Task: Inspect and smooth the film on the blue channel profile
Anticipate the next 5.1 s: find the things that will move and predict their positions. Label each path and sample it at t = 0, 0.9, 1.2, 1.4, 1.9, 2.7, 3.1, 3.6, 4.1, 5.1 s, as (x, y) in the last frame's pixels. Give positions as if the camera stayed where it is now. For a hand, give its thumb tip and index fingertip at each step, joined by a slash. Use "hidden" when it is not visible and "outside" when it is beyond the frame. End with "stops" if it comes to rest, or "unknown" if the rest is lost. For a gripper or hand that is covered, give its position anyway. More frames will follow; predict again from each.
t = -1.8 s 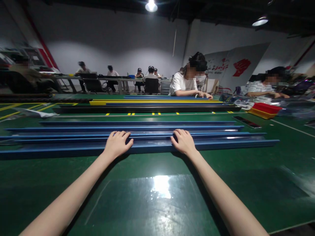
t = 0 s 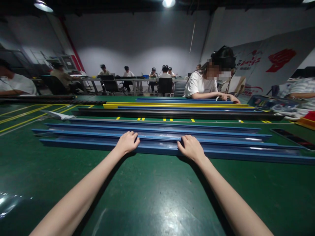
long blue channel profile: (158, 127) (158, 127) (161, 129) (162, 130) (162, 128) (162, 141) (159, 159) (158, 161) (156, 163) (142, 160)
left hand: (138, 138)/(136, 138) (151, 128)/(152, 125) (157, 132)/(160, 124) (158, 133)/(161, 124) (156, 132)/(157, 121) (150, 156)/(152, 135) (147, 182)/(152, 153) (144, 185)/(149, 156) (168, 176)/(167, 158) (187, 167)/(184, 164)
right hand: (179, 142)/(182, 143) (182, 130)/(183, 129) (175, 131)/(176, 125) (175, 133)/(175, 125) (171, 130)/(175, 122) (176, 151)/(182, 136) (175, 179)/(183, 159) (169, 184)/(176, 164) (191, 185)/(192, 162) (200, 185)/(201, 163)

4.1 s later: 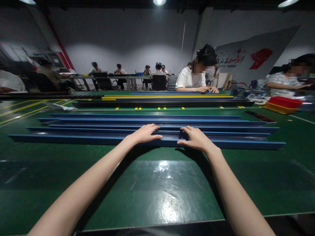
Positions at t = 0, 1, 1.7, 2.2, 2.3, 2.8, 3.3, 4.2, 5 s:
long blue channel profile: (153, 139) (142, 138) (128, 138) (124, 137) (123, 137) (121, 137) (118, 137) (109, 137) (110, 137)
left hand: (162, 137)/(161, 128) (175, 132)/(174, 133) (149, 131)/(150, 131) (169, 132)/(167, 133) (170, 132)/(168, 133) (167, 132)/(161, 133) (157, 131)/(154, 133) (165, 131)/(164, 132) (158, 132)/(159, 131)
right hand: (178, 142)/(179, 130) (184, 142)/(186, 130) (191, 141)/(193, 132) (176, 141)/(180, 132) (174, 140)/(178, 132) (182, 143)/(184, 130) (186, 141)/(189, 131) (168, 140)/(173, 131) (181, 143)/(184, 135)

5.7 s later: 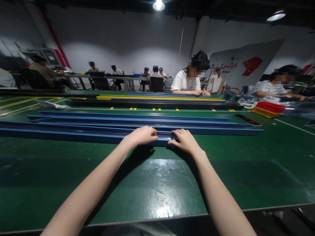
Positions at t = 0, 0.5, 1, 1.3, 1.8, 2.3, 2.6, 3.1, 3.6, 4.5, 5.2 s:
clear plastic film strip: (162, 175) (162, 175) (163, 174) (163, 172) (161, 152) (161, 143) (163, 140) (165, 138) (165, 137) (162, 138) (162, 138)
left hand: (157, 138)/(155, 141) (151, 167)/(150, 161) (150, 164)/(150, 162) (151, 161)/(151, 160) (153, 144)/(151, 145) (158, 133)/(157, 134) (163, 147)/(166, 134) (156, 151)/(168, 135) (159, 147)/(165, 133) (163, 142)/(162, 131) (159, 135)/(160, 131)
right hand: (169, 143)/(172, 134) (169, 143)/(172, 135) (169, 142)/(172, 135) (169, 142)/(172, 135) (167, 137)/(168, 138) (169, 135)/(168, 136) (173, 134)/(173, 136) (182, 128)/(182, 131) (187, 127)/(186, 129) (168, 134)/(168, 131) (164, 135)/(163, 131)

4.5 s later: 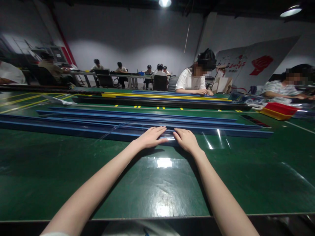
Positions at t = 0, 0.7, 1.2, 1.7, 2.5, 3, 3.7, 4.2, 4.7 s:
clear plastic film strip: (167, 137) (167, 137) (166, 137) (166, 137) (166, 137) (166, 137) (164, 136) (161, 136) (156, 135)
left hand: (168, 141)/(168, 130) (164, 134)/(165, 130) (163, 133)/(163, 129) (164, 133)/(164, 129) (160, 132)/(161, 129) (163, 135)/(166, 131) (159, 131)/(159, 132) (164, 134)/(166, 133) (159, 130)/(156, 133)
right hand: (174, 133)/(173, 130) (170, 134)/(168, 130) (179, 134)/(176, 131) (170, 135)/(170, 130) (178, 135)/(178, 133) (172, 135)/(174, 130) (183, 134)/(182, 135) (178, 135)/(175, 132) (186, 134)/(183, 132)

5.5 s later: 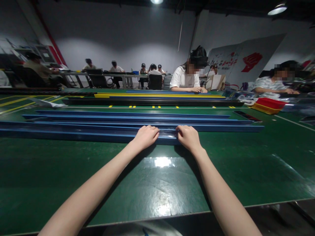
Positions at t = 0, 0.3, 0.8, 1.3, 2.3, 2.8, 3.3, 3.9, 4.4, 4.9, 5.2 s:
clear plastic film strip: (148, 135) (145, 135) (140, 135) (137, 134) (130, 134) (128, 134) (125, 134) (122, 134) (121, 134) (119, 134) (118, 134)
left hand: (159, 134)/(158, 134) (156, 131)/(153, 134) (154, 129)/(151, 133) (151, 128)/(148, 132) (156, 131)/(154, 133) (160, 133)/(157, 134) (159, 134)/(158, 134) (156, 130)/(153, 132) (161, 136)/(161, 134) (158, 133)/(156, 134) (154, 130)/(151, 133)

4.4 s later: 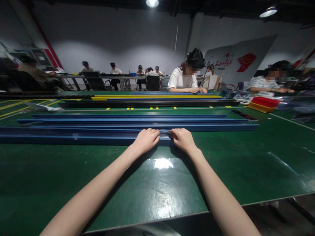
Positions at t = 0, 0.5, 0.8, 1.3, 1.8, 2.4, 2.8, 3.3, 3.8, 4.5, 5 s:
clear plastic film strip: (119, 136) (117, 136) (116, 136) (115, 136) (114, 136) (112, 136) (112, 136) (111, 136) stops
left hand: (159, 137)/(160, 136) (156, 134)/(154, 135) (152, 131)/(149, 135) (157, 134)/(156, 135) (160, 137)/(159, 135) (154, 132)/(151, 134) (160, 136)/(158, 135) (160, 137)/(160, 135) (160, 137)/(160, 135) (157, 134)/(155, 135) (155, 132)/(151, 134)
right hand: (174, 135)/(171, 136) (179, 132)/(176, 132) stops

